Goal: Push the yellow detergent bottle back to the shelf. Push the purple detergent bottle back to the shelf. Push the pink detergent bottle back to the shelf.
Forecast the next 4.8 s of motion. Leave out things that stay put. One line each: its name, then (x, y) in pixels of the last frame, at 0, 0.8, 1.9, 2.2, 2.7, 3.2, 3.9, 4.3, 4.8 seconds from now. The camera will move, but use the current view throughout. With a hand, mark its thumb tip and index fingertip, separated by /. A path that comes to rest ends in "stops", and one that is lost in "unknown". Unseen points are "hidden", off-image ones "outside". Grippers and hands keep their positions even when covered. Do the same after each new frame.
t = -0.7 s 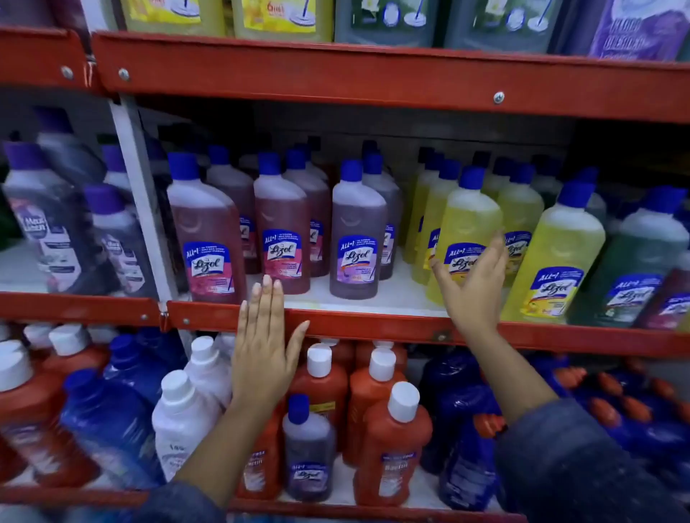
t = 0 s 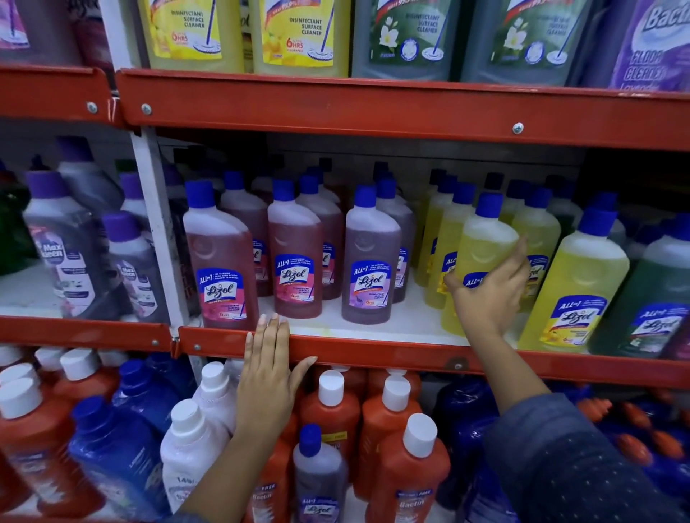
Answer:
yellow Lizol bottle: (481, 264) (494, 274) stops
purple Lizol bottle: (370, 259) (370, 259) (377, 268) (387, 273) stops
pink Lizol bottle: (294, 254) (294, 254) (294, 254) (294, 254) (294, 254) (296, 254) (293, 265) (293, 263) (309, 264)
left hand: (313, 356)/(284, 324) (312, 358)/(285, 326) (309, 355)/(283, 327) (307, 356)/(282, 330) (277, 360)/(267, 331) (276, 357)/(268, 327) (281, 346)/(269, 320) (273, 298)/(267, 280) (289, 302)/(283, 283)
right hand: (448, 274)/(526, 239) (453, 300)/(525, 276) (377, 285)/(385, 273) (385, 297)/(392, 284) (371, 305)/(406, 283) (291, 268)/(319, 257) (291, 288)/(305, 280) (303, 302)/(314, 283) (320, 306)/(332, 283)

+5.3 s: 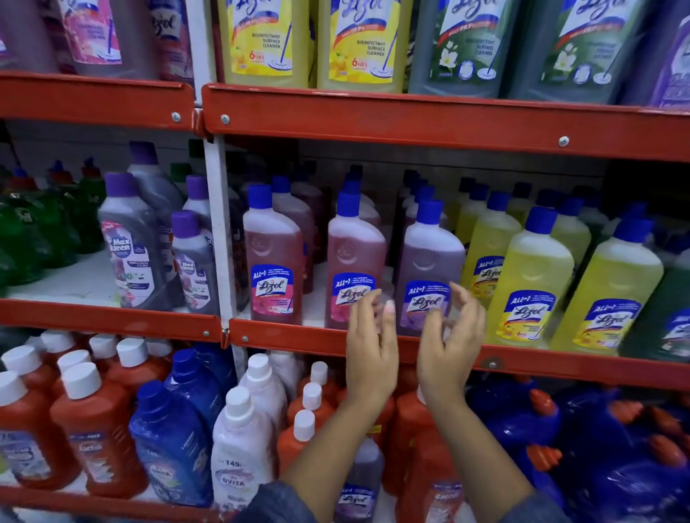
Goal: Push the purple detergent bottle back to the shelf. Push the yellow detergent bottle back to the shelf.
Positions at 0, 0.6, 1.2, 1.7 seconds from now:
purple Lizol bottle: (429, 271) (430, 269) (447, 274) (447, 274)
left hand: (389, 304)/(382, 289) (417, 310)/(408, 300) (456, 313)/(446, 300) (539, 318)/(506, 294)
right hand: (439, 309)/(448, 287) (437, 306)/(449, 287) (502, 315)/(509, 287) (544, 312)/(539, 296)

